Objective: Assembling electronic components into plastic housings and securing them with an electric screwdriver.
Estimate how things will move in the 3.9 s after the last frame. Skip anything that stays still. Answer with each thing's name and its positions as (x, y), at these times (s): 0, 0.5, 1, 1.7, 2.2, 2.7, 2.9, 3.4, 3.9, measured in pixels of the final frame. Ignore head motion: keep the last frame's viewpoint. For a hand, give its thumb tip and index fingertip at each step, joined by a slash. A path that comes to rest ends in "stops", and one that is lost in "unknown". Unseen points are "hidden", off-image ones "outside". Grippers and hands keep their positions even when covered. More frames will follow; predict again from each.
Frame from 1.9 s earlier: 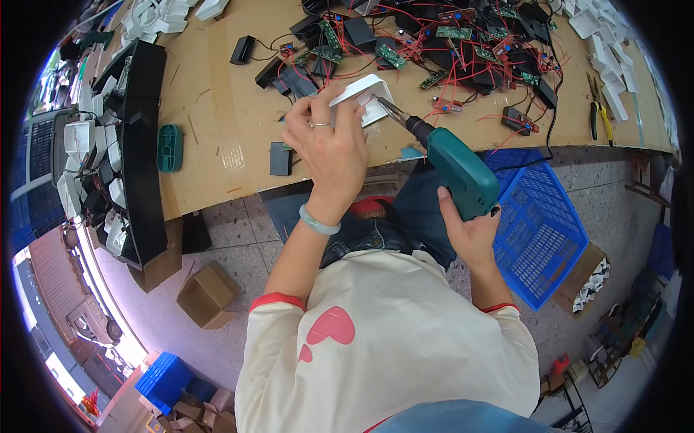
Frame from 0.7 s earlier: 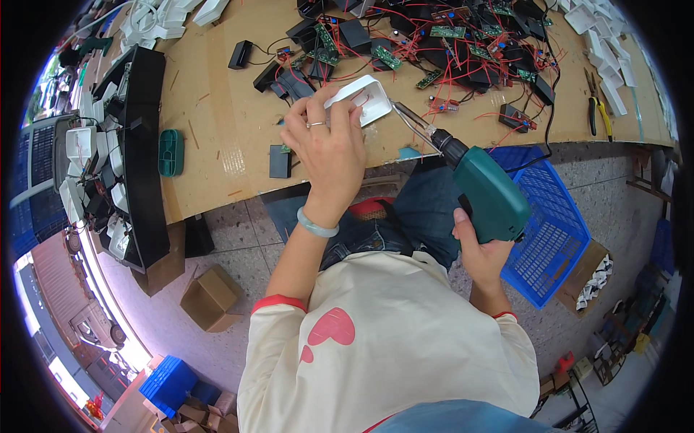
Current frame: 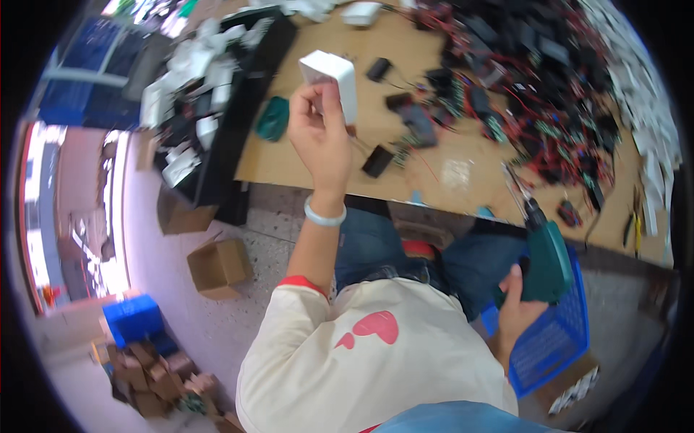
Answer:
green soldering gun: (545, 260) (544, 246) (538, 256) (530, 230) (581, 259) (576, 258) (574, 256) (528, 255) (520, 248)
white plastic housing: (331, 84) (153, 106) (171, 104) (204, 102) stops
white plastic housing: (360, 13) (360, 13) (360, 13) (338, 40) (452, 143) (457, 145) stops
black battery with wired circuit board: (378, 69) (378, 69) (378, 69) (378, 69) (378, 69) (378, 69) (378, 69) (396, 91) (391, 101)
left hand: (331, 88)/(336, 93) (160, 106)/(151, 112) (174, 93)/(156, 94) (356, 49)/(340, 49) (484, 170)/(469, 158) (416, 104)/(432, 99) (419, 117)/(431, 113) (424, 119)/(427, 107) (449, 155)/(451, 152)
right hand: (515, 267)/(527, 254) (515, 254)/(527, 240) (510, 261)/(521, 252) (501, 242)/(511, 235) (547, 257)/(561, 243) (541, 256)/(552, 242) (539, 256)/(550, 240) (496, 265)/(509, 250) (491, 259)/(502, 247)

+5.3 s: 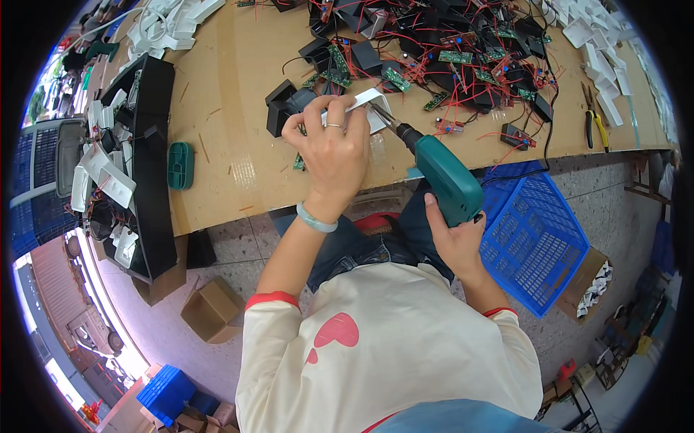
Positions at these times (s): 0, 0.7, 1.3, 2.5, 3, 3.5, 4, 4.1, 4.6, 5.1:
green soldering gun: (447, 179) (449, 182) (467, 195) (482, 204) (475, 194) (491, 195) (477, 198) (475, 195) (453, 176) (453, 175)
left hand: (360, 119)/(359, 112) (362, 116)/(360, 112) (360, 114)/(356, 115) (352, 156)/(352, 147) (364, 130)/(362, 120) (374, 159)/(367, 141) (366, 133)/(365, 124) (365, 131)/(363, 125) (365, 118)/(363, 111) (365, 117)/(363, 112)
right hand: (428, 201)/(436, 188) (428, 203)/(437, 193) (437, 214)/(444, 198) (450, 223)/(458, 210) (444, 213)/(452, 194) (458, 212)/(466, 197) (447, 217)/(458, 197) (445, 215)/(455, 196) (432, 196)/(441, 184) (432, 196)/(441, 183)

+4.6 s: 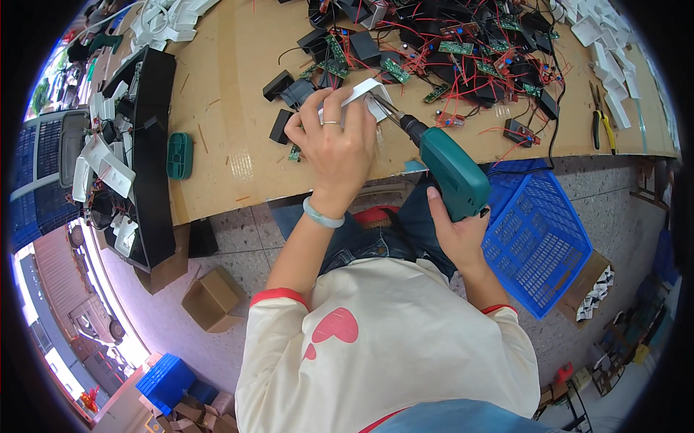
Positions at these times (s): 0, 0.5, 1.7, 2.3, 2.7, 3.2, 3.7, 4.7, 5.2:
green soldering gun: (452, 171) (452, 170) (455, 172) (467, 185) (479, 195) (486, 204) (487, 207) (457, 175) (452, 172)
left hand: (363, 110)/(361, 103) (363, 109)/(361, 104) (363, 110)/(363, 104) (364, 109)/(364, 104) (362, 114)/(356, 106) (333, 173)/(345, 160) (331, 185)/(340, 177) (364, 115)/(358, 111) (364, 114)/(361, 110)
right hand: (430, 191)/(440, 179) (430, 191)/(440, 178) (434, 191)/(441, 180) (439, 205)/(446, 189) (447, 214)/(457, 195) (452, 221)/(462, 205) (453, 223)/(460, 212) (436, 195)/(444, 181) (433, 196)/(443, 182)

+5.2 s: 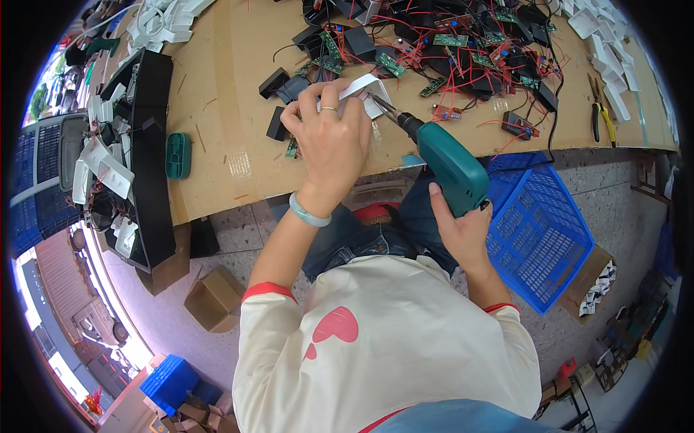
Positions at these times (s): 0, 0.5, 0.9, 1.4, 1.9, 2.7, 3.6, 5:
green soldering gun: (450, 166) (451, 169) (464, 177) (487, 190) (499, 185) (499, 163) (487, 140) (531, 174)
white plastic housing: (356, 100) (356, 100) (356, 100) (357, 99) (266, 77) (92, 194) (174, 224) (174, 224)
white plastic housing: hidden hidden hidden hidden hidden hidden (206, 38) (360, 131)
white plastic housing: hidden hidden hidden hidden hidden (186, 5) (239, 34) (212, 97)
left hand: (360, 109)/(358, 106) (360, 109)/(358, 106) (361, 110)/(355, 105) (362, 108)/(355, 103) (252, 85)/(250, 81) (81, 181)/(72, 189) (218, 47)/(214, 36) (355, 150)/(372, 129)
right hand: (432, 190)/(442, 177) (433, 192)/(445, 179) (439, 198)/(446, 184) (455, 209)/(463, 193) (468, 202)/(473, 191) (466, 181)/(471, 168) (455, 160)/(460, 146) (491, 190)/(501, 172)

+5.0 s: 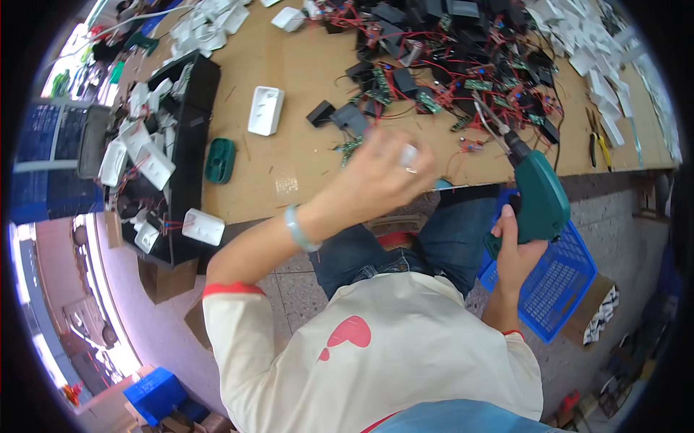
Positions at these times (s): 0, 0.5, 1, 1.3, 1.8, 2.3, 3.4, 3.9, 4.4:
green soldering gun: (540, 195) (553, 203) (530, 206) (528, 212) (523, 228) (498, 227) (473, 205) stops
white plastic housing: (406, 155) (406, 144) (408, 148) (408, 148) (409, 147) (402, 140) stops
black battery with wired circuit board: (320, 113) (320, 113) (320, 113) (329, 113) (336, 153) stops
left hand: (402, 170)/(418, 153) (423, 150)/(440, 128) (377, 126)/(376, 119) (320, 114)/(326, 115) (405, 158)/(404, 154) (400, 146)/(395, 138) stops
right hand: (508, 209)/(516, 195) (519, 213)/(527, 198) (495, 216)/(505, 201) (490, 222)/(501, 205) (487, 237)/(498, 222) (468, 237)/(478, 224) (456, 224)/(466, 212) stops

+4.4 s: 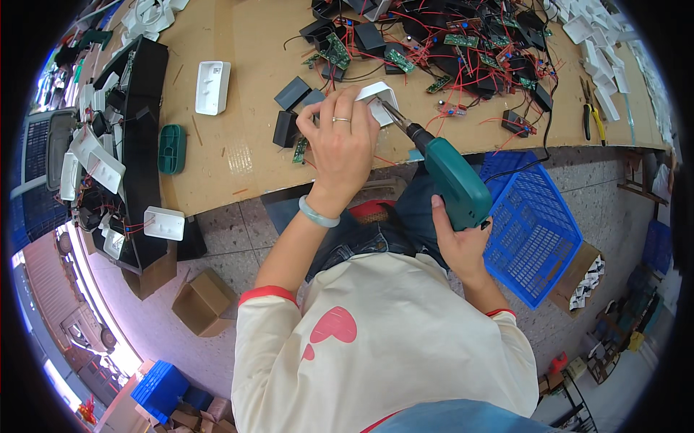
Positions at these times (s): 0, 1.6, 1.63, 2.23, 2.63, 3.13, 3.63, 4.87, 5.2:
green soldering gun: (455, 182) (456, 182) (456, 182) (463, 188) (499, 202) (506, 201) (479, 213) (450, 189) (448, 189)
left hand: (366, 114)/(362, 108) (367, 113)/(361, 108) (367, 113)/(361, 108) (367, 113)/(361, 108) (365, 113)/(360, 107) (374, 174)/(379, 159) (370, 132)/(366, 125) (372, 117)/(368, 115) (374, 117)/(368, 114)
right hand: (434, 202)/(445, 188) (433, 201)/(445, 186) (433, 201)/(446, 186) (438, 205)/(448, 195) (461, 217)/(472, 199) (470, 215)/(479, 199) (451, 226)/(460, 211) (429, 209)/(443, 192) (428, 211)/(440, 194)

